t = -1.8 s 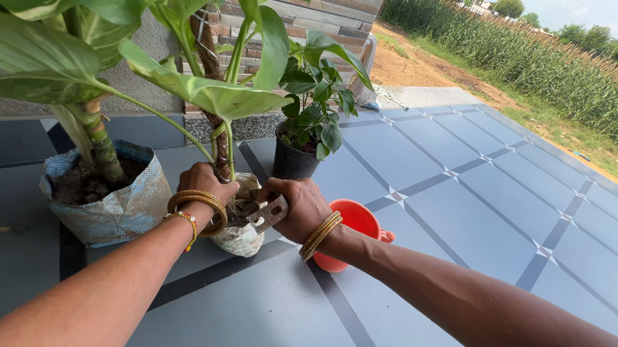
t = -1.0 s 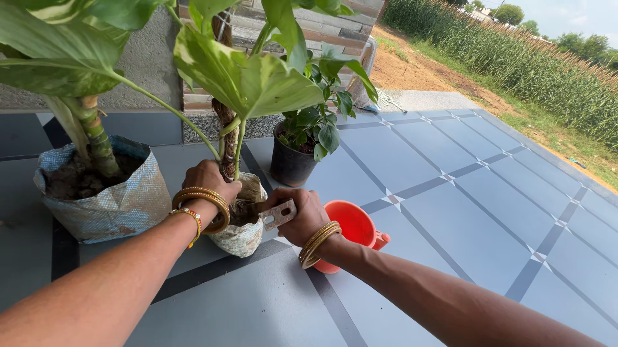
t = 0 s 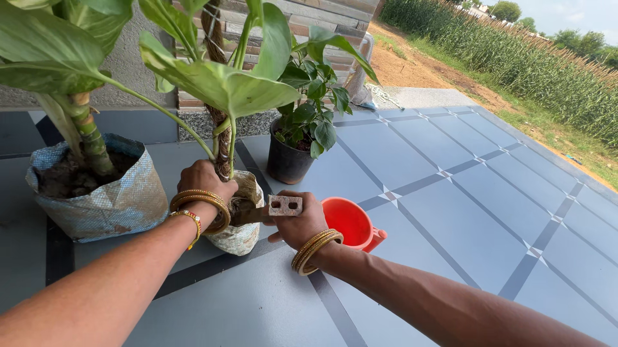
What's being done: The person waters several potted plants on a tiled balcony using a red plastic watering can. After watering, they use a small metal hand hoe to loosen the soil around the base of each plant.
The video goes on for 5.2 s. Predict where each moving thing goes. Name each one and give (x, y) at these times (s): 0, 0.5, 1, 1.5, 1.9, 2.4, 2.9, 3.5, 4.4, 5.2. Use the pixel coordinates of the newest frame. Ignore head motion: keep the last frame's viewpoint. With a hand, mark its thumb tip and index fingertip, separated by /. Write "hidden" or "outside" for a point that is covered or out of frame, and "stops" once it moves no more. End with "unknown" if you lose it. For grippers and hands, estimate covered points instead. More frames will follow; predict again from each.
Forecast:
small metal hand hoe: (271, 209) (266, 212) (273, 214) (267, 218) (266, 211) (269, 205) (264, 206) (266, 213) (269, 219) (273, 189)
variegated pothos with moss pole in white grow bag: (223, 144) (226, 144) (230, 145) (229, 145) (229, 146) (225, 144) (224, 143) (226, 144) (237, 145) (239, 147)
left hand: (233, 185)/(217, 180) (234, 185)/(220, 180) (235, 185)/(222, 180) (236, 186)/(223, 181) (236, 185)/(225, 182) (233, 184)/(221, 182) (232, 185)/(219, 181) (234, 185)/(220, 181) (252, 201)/(243, 197) (244, 202)/(231, 191)
right hand: (263, 209)/(264, 206) (266, 216)/(264, 209) (275, 216)/(271, 212) (271, 223)/(265, 212) (273, 215)/(265, 203) (274, 208)/(270, 201) (269, 211)/(263, 204) (273, 221)/(264, 209) (271, 224)/(266, 211) (271, 192)/(274, 185)

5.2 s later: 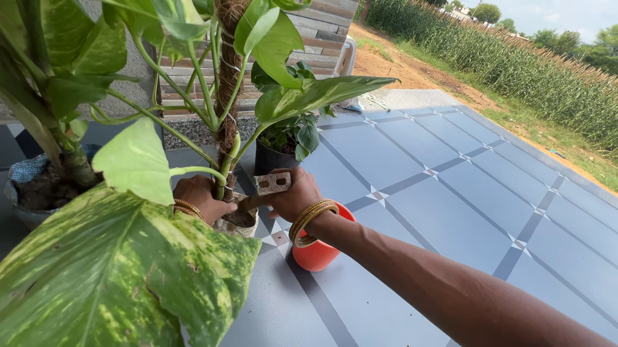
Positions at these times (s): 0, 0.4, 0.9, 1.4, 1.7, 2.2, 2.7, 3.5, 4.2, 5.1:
small metal hand hoe: (261, 195) (265, 201) (251, 218) (254, 217) (259, 220) (267, 212) (265, 214) (269, 212) (261, 212) (263, 215)
variegated pothos with moss pole in white grow bag: (227, 154) (205, 158) (192, 154) (204, 158) (202, 162) (205, 160) (226, 157) (218, 159) (209, 168) (198, 167)
left hand: (234, 208)/(220, 198) (224, 216)/(205, 202) (221, 218)/(202, 201) (225, 218)/(206, 199) (226, 216)/(206, 199) (227, 216)/(204, 194) (233, 211)/(218, 199) (231, 216)/(209, 202) (222, 217)/(225, 210) (214, 216)/(220, 206)
right hand: (259, 198)/(262, 191) (261, 204)/(262, 201) (260, 222)/(251, 209) (256, 220)/(249, 212) (262, 225)/(257, 213) (269, 220)/(265, 208) (272, 226)/(267, 209) (270, 215)/(266, 208) (262, 212)/(259, 202) (267, 223)/(258, 211)

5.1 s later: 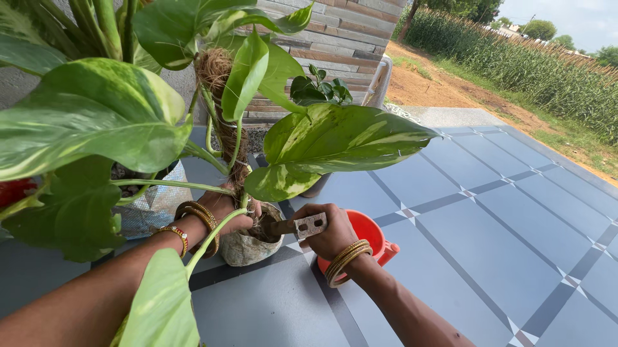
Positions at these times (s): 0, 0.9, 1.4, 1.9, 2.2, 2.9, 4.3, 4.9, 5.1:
small metal hand hoe: (295, 227) (286, 218) (295, 213) (296, 218) (299, 221) (282, 241) (292, 220) (289, 230) (289, 233)
variegated pothos with moss pole in white grow bag: (238, 176) (236, 173) (239, 173) (242, 175) (239, 173) (231, 176) (229, 172) (224, 173) (227, 166)
left hand: (248, 224)/(255, 214) (247, 224)/(253, 215) (250, 224)/(255, 215) (252, 225)/(256, 215) (251, 223)/(255, 215) (248, 226)/(251, 214) (252, 223)/(252, 216) (258, 221)/(257, 199) (252, 222)/(251, 213)
right hand: (299, 234)/(291, 222) (292, 224)/(283, 210) (300, 222)/(291, 206) (303, 223)/(298, 209) (301, 222)/(292, 216) (291, 240)/(285, 230) (294, 224)/(292, 215) (294, 212)/(293, 210) (294, 234)/(288, 225)

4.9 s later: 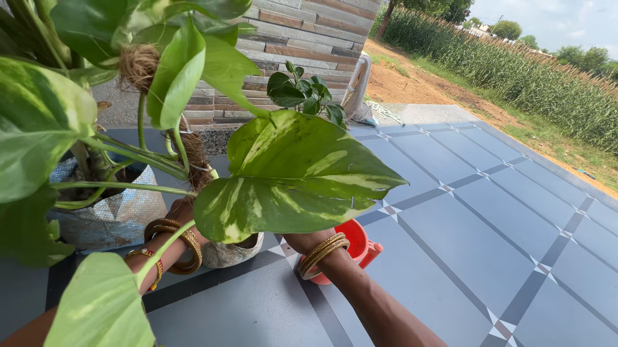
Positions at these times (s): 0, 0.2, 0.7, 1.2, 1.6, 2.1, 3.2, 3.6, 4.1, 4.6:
small metal hand hoe: (268, 230) (267, 234) (265, 222) (264, 234) (265, 219) (244, 234) (265, 229) (264, 238) (264, 252) (282, 237)
variegated pothos with moss pole in white grow bag: (199, 173) (201, 167) (206, 170) (186, 176) (190, 159) (160, 170) (230, 172) (239, 172) stops
left hand: (237, 223)/(235, 200) (230, 224)/(229, 215) (230, 222)/(229, 210) (229, 228)/(226, 208) (223, 197)/(211, 201) (214, 207)/(192, 213) (228, 220)/(235, 208) (255, 209)/(248, 209) (224, 173)/(233, 184) (234, 215)/(219, 204)
right hand: (272, 213)/(272, 210) (273, 235)/(267, 225) (266, 227)/(264, 220) (269, 234)/(264, 223) (268, 222)/(265, 215) (256, 244)/(249, 228) (267, 243)/(273, 228) (270, 245)/(268, 211) (258, 249)/(263, 223) (276, 238)/(278, 234)

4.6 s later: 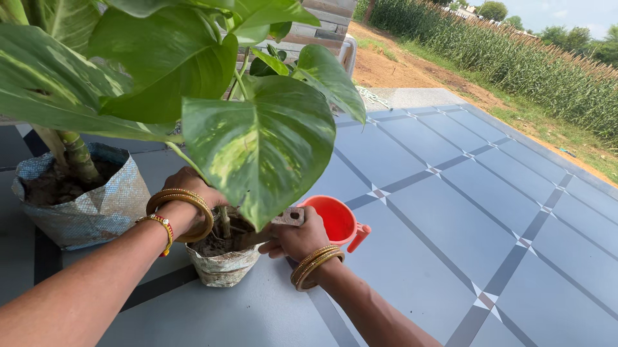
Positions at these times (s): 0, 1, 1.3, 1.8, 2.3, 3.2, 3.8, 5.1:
small metal hand hoe: (274, 225) (223, 202) (216, 202) (210, 200) (204, 203) (210, 183) (211, 205) (199, 203)
variegated pothos with moss pole in white grow bag: (227, 162) (238, 153) (240, 157) (245, 161) (243, 161) (273, 165) (266, 167) (267, 161)
left hand: (225, 205)/(209, 195) (240, 209)/(234, 188) (240, 187)/(229, 197) (218, 192)/(208, 197) (212, 203)/(202, 203) (210, 185)/(196, 183) (207, 209)/(199, 205) (203, 206)/(178, 207)
right hand: (267, 226)/(270, 222) (234, 208)/(226, 193) (224, 209)/(224, 199) (242, 200)/(222, 190) (231, 194)/(237, 176) (247, 182)/(259, 192) (238, 187)/(251, 195) (234, 198)/(243, 198)

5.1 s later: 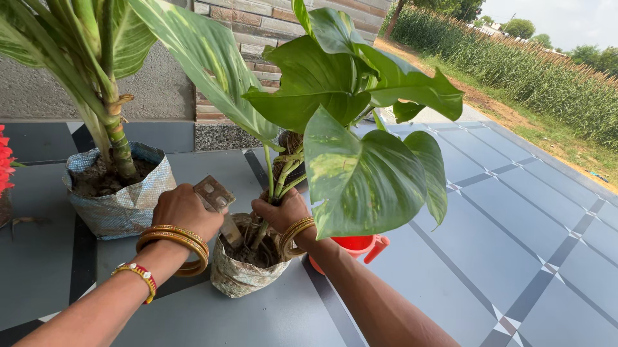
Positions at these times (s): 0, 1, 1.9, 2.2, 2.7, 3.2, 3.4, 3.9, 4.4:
small metal hand hoe: (220, 207) (220, 194) (214, 192) (223, 195) (217, 197) (231, 211) (227, 202) (222, 190) (225, 191)
left hand: (224, 210)/(200, 210) (224, 197)/(208, 206) (217, 195)/(199, 202) (219, 197)/(207, 202) (226, 198)/(197, 205) (222, 214)/(207, 214) (225, 207)/(210, 206) (223, 190)/(204, 196) (226, 190)/(207, 196)
right hand: (254, 204)/(261, 205) (264, 204)/(269, 205) stops

